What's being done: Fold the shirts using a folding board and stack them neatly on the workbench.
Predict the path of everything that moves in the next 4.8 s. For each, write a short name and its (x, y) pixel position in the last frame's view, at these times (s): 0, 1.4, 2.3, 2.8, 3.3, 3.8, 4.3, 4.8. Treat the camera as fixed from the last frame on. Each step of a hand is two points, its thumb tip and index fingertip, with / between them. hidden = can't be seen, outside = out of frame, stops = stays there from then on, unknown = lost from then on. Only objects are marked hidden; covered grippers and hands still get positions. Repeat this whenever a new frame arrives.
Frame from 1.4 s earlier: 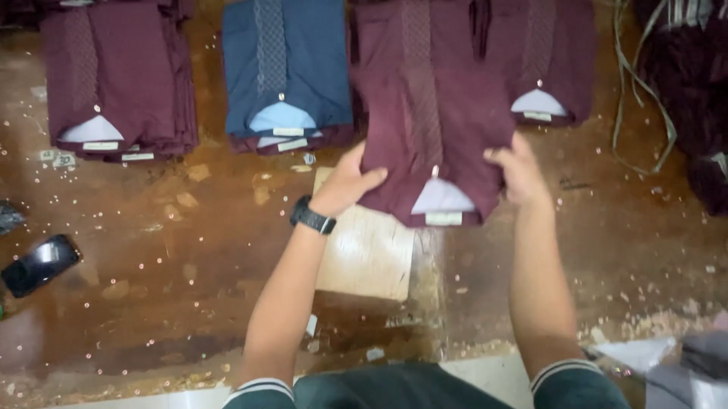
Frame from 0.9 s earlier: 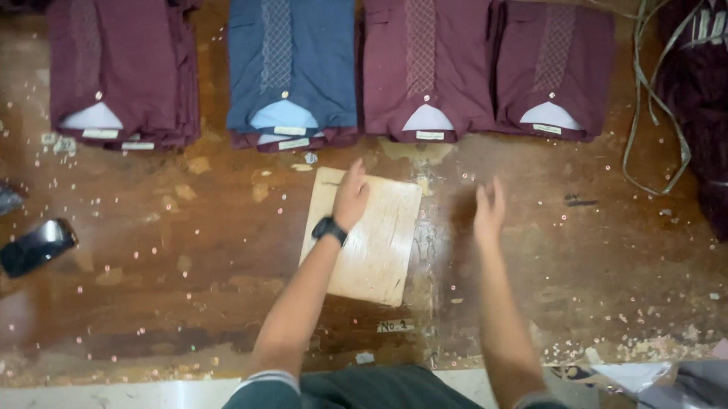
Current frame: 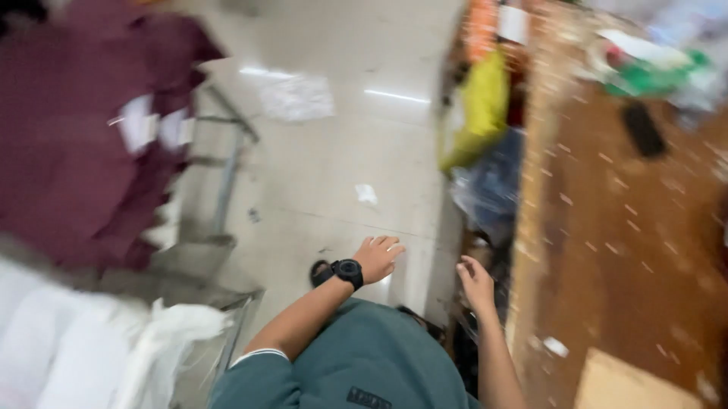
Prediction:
maroon shirt: (68, 136) (16, 103) (359, 161) (439, 350) outside (685, 293) (654, 315) (626, 324)
left hand: (392, 264)/(402, 249) (111, 167)/(97, 155) (313, 153)/(319, 153) (499, 263)/(508, 274) (557, 284)/(547, 281) (613, 181)/(624, 173) (684, 242)/(697, 235) (664, 305)/(680, 302)
right hand: (460, 266)/(462, 257) (166, 62)/(141, 61) (406, 280)/(406, 273) outside outside (702, 266)/outside (673, 376)/(700, 397) outside

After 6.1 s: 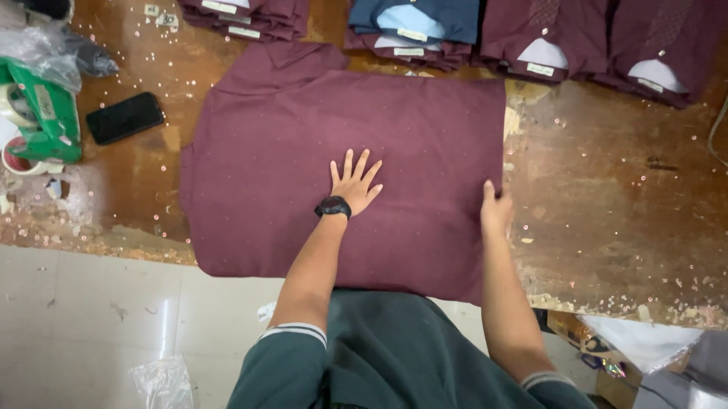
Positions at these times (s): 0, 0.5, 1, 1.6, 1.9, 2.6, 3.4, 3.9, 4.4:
maroon shirt: (347, 176) (347, 176) (347, 176) (347, 176) (347, 176) (347, 176) (352, 197) (350, 161) (344, 146)
wooden folding board: hidden (525, 164) (404, 173) (238, 186) (234, 180) (183, 174) stops
left hand: (380, 187)/(379, 164) (380, 187)/(379, 163) (325, 191)/(327, 174) (143, 229)/(144, 215) (153, 211)/(143, 198) (180, 276)/(175, 272) (206, 311)/(206, 303) (213, 161)/(201, 146) (273, 196)/(279, 182)
right hand: (488, 181)/(496, 187) (545, 191)/(549, 187) unknown

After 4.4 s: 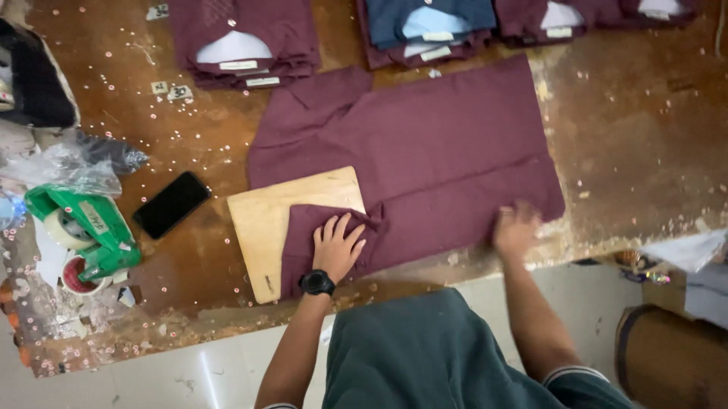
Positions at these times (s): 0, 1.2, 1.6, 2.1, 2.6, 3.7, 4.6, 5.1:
maroon shirt: (409, 170) (405, 209) (416, 205) (416, 205) (403, 206) (390, 219) (338, 239) (304, 241)
left hand: (362, 240)/(361, 225) (305, 235)/(293, 231) (391, 226)/(384, 208) (485, 227)/(473, 213) (531, 225)/(513, 215) (462, 247)/(440, 242) (359, 270)/(359, 267) (294, 294)/(291, 296)
right hand: (501, 213)/(515, 204) (507, 203)/(519, 188) (432, 194)/(430, 169) (579, 137)/(591, 126) (511, 133)/(507, 119) (494, 193)/(489, 189) (327, 250)/(323, 242) (270, 207)/(264, 188)

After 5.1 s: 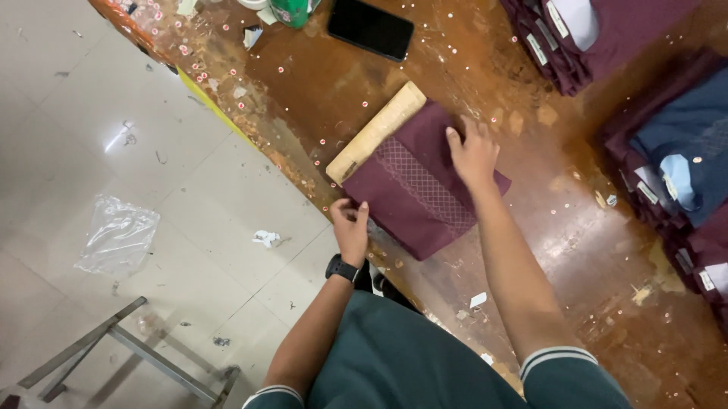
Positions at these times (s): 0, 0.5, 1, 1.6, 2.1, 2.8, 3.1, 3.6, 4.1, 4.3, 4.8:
maroon shirt: (421, 182) (442, 191) (432, 205) (435, 201) (436, 201) (413, 163) (433, 176) (456, 218) (490, 158) (577, 48) outside
wooden folding board: (375, 133) (472, 259) (451, 292) (450, 273) (510, 358) (599, 271) stops
left hand: (364, 203)/(352, 200) (382, 264)/(379, 262) (391, 272)/(396, 261) (423, 198)/(429, 174) (408, 211)/(409, 190) (392, 213)/(378, 210) (411, 212)/(396, 206) (440, 196)/(427, 192) (516, 101)/(520, 89) outside (512, 39)/(520, 12)
right hand: (443, 132)/(455, 115) (533, 196)/(531, 194) (507, 282)/(509, 274) (461, 280)/(456, 284) outside (473, 216)/(486, 206) (493, 233)/(498, 225) (520, 253)/(549, 245) (565, 176)/(578, 153) (696, 61)/outside (506, 193)/(518, 177)

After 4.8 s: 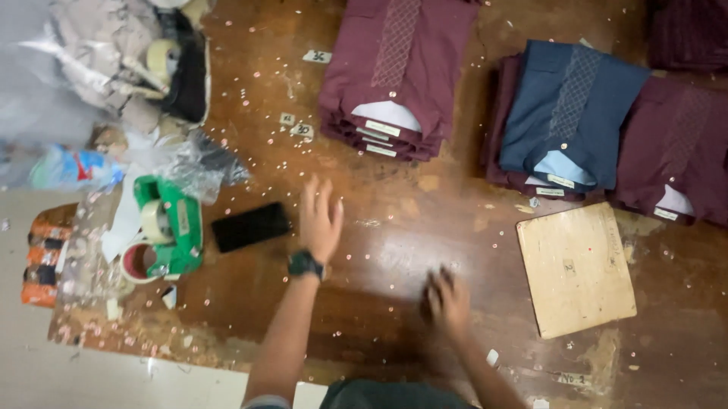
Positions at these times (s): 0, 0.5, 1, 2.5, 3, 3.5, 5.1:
maroon shirt: hidden hidden outside outside outside outside (461, 290)
wooden folding board: (576, 269) (576, 269) (576, 269) (576, 269) (576, 269) (576, 269) (588, 209)
left hand: (339, 205)/(330, 184) outside/(392, 393) outside outside outside outside (511, 325)/(511, 306)
right hand: (430, 291)/(431, 272) (413, 361)/(414, 336) outside outside outside outside (646, 294)/(650, 293)

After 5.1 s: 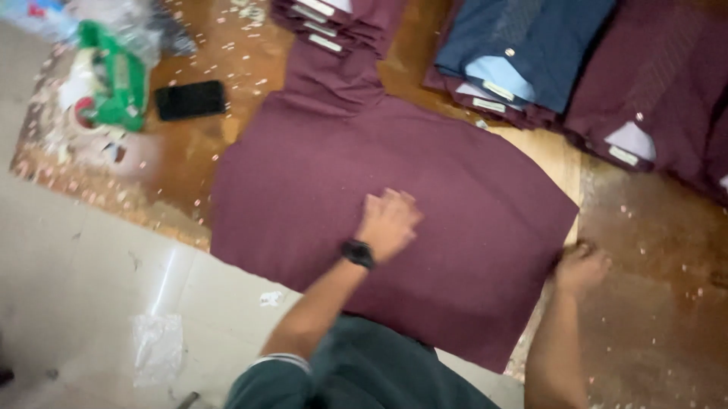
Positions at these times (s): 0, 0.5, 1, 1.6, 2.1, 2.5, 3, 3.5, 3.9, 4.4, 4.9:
maroon shirt: (392, 216) (392, 216) (392, 216) (392, 216) (392, 216) (392, 216) (397, 211) (397, 225) (386, 232) (396, 206) (401, 212)
wooden folding board: (552, 159) (607, 235) (604, 231) (288, 190) (283, 188) (282, 176) stops
left hand: (410, 231)/(415, 213) (374, 227)/(377, 214) (236, 224)/(230, 206) (179, 208)/(177, 190) (197, 213)/(190, 196) (195, 246)/(177, 232) (242, 291)/(229, 271) (233, 309)/(236, 295) (217, 236)/(209, 215) (286, 237)/(294, 220) (278, 132)/(271, 127)
right hand: (580, 246)/(586, 247) (633, 275)/(643, 282) (583, 247)/(595, 244) (300, 187)/(308, 171) (444, 295)/(464, 294) (520, 335)/(531, 338) (423, 350)/(410, 326) (433, 384)/(427, 356) (505, 375)/(503, 378) (350, 277)/(365, 261) (511, 233)/(532, 228)

